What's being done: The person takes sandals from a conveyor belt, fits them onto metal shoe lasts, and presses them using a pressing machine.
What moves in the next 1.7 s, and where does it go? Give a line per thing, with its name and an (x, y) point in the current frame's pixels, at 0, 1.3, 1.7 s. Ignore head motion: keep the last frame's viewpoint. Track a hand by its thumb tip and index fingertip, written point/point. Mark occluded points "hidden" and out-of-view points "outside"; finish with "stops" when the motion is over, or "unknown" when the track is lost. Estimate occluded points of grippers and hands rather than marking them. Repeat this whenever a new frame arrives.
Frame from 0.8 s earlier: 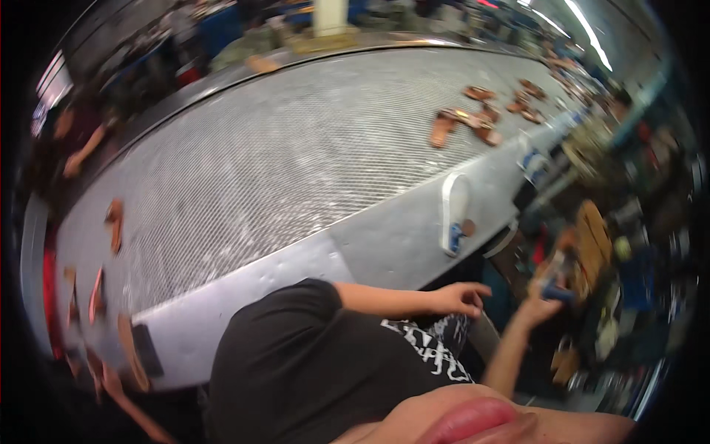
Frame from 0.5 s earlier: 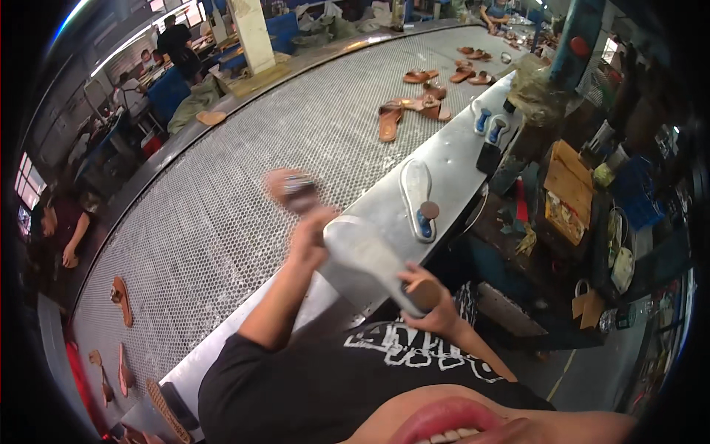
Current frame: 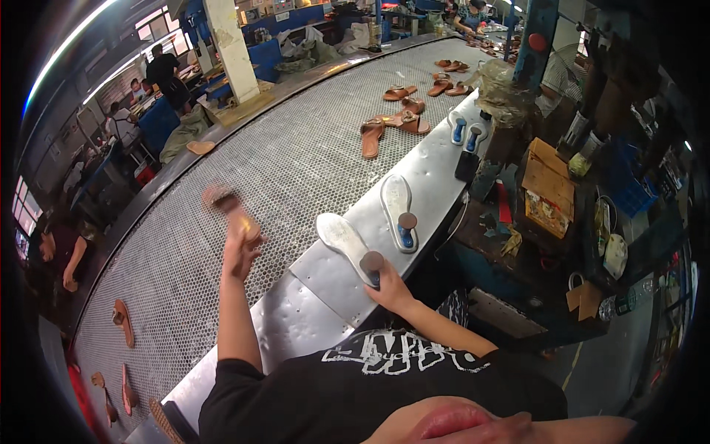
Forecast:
left hand: (239, 236)/(242, 227) (305, 298)/(295, 271) (290, 307)/(286, 289)
right hand: (367, 288)/(376, 256) (464, 335)/(470, 329) (479, 285)/(480, 274)

